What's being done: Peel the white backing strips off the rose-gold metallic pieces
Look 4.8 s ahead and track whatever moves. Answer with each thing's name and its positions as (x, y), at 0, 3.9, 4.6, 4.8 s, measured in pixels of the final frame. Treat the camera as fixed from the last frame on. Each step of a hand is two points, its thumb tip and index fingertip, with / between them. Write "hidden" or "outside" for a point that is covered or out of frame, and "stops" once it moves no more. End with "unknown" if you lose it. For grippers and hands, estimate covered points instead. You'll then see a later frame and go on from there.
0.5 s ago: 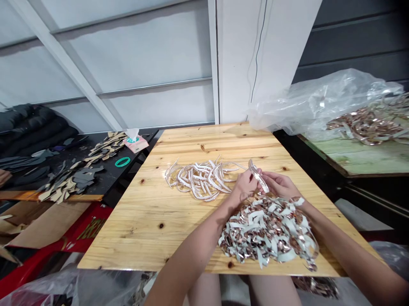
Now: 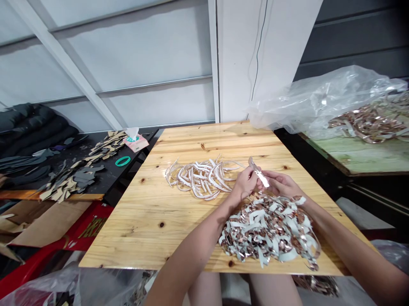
white backing strip: hidden (276, 178) (283, 174) (286, 168)
right hand: (265, 179)/(257, 174) (279, 171)/(286, 180) (290, 167)/(299, 174) (294, 164)/(301, 171)

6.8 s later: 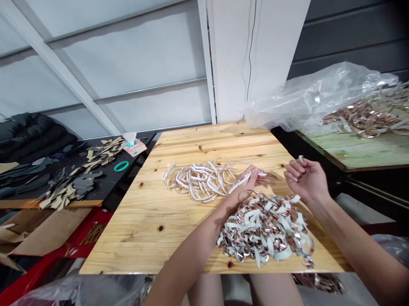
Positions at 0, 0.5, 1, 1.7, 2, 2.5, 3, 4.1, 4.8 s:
rose-gold strip with white backing: (251, 173) (245, 167) (243, 167) (258, 167) (250, 159) (256, 162) (258, 163) stops
white backing strip: (301, 160) (291, 191) hidden hidden hidden hidden hidden hidden hidden
left hand: (259, 168)/(265, 176) (248, 165)/(262, 177) (244, 163)/(258, 173) (259, 169)/(257, 175) stops
right hand: (295, 162)/(301, 168) (280, 194)/(262, 193) (324, 169)/(274, 151) (259, 180)/(260, 189) (259, 182)/(258, 185) (259, 179)/(260, 186) (259, 180)/(260, 185) (258, 184)/(253, 186) (260, 188)/(254, 186)

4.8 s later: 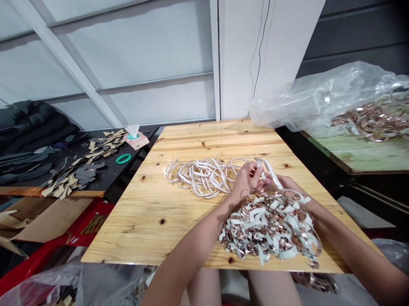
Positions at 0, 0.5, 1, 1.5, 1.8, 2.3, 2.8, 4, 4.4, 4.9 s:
rose-gold strip with white backing: (265, 162) (266, 162) (266, 162) (263, 162) (250, 162) (257, 167) (260, 168) (260, 165) (258, 168) (256, 165)
short white backing strip: hidden hidden hidden hidden hidden hidden hidden (265, 172) (269, 176) (291, 171)
left hand: (263, 168)/(261, 174) (263, 167)/(260, 174) (262, 168)/(260, 174) (260, 166)/(257, 173) (264, 167)/(254, 175) (271, 174)/(271, 181) (263, 166)/(267, 172) (263, 166)/(258, 173) (261, 164)/(257, 169) (253, 160)/(250, 165)

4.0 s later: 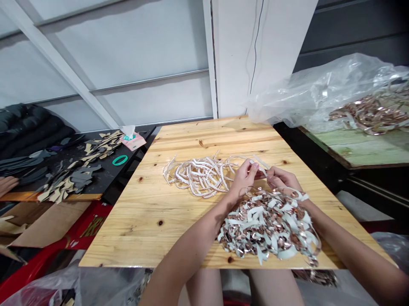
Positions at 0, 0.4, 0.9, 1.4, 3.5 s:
large bunch of peeled rose-gold strips: (200, 175) (200, 175) (200, 175) (200, 175) (198, 185)
short white backing strip: (263, 170) (267, 174) (289, 168) hidden hidden
left hand: (261, 164)/(256, 171) (258, 161)/(255, 167) (251, 158)/(248, 163) (244, 155)/(244, 160) outside/(72, 287)
right hand: (266, 176)/(271, 183) (269, 178)/(274, 185) (293, 170)/(291, 166) (337, 214)/(281, 196) (165, 181)/(184, 158)

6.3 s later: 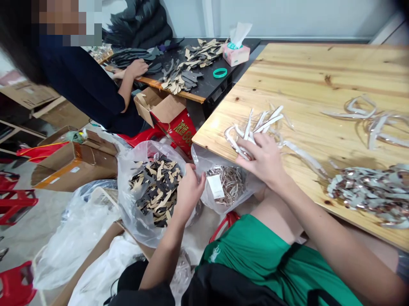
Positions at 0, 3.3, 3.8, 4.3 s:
large bunch of peeled rose-gold strips: (257, 134) hidden hidden (221, 184)
white paper label: (215, 186) hidden hidden (257, 204)

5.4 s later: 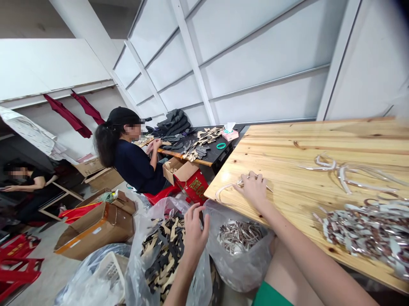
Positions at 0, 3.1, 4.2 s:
small bunch of peeled rose-gold strips: (342, 173) (283, 174) (234, 240)
left hand: (206, 213)/(206, 207) (231, 272)/(235, 264) (228, 263)/(227, 270)
right hand: (237, 183)/(243, 178) (265, 174)/(271, 173) (225, 236)/(228, 232)

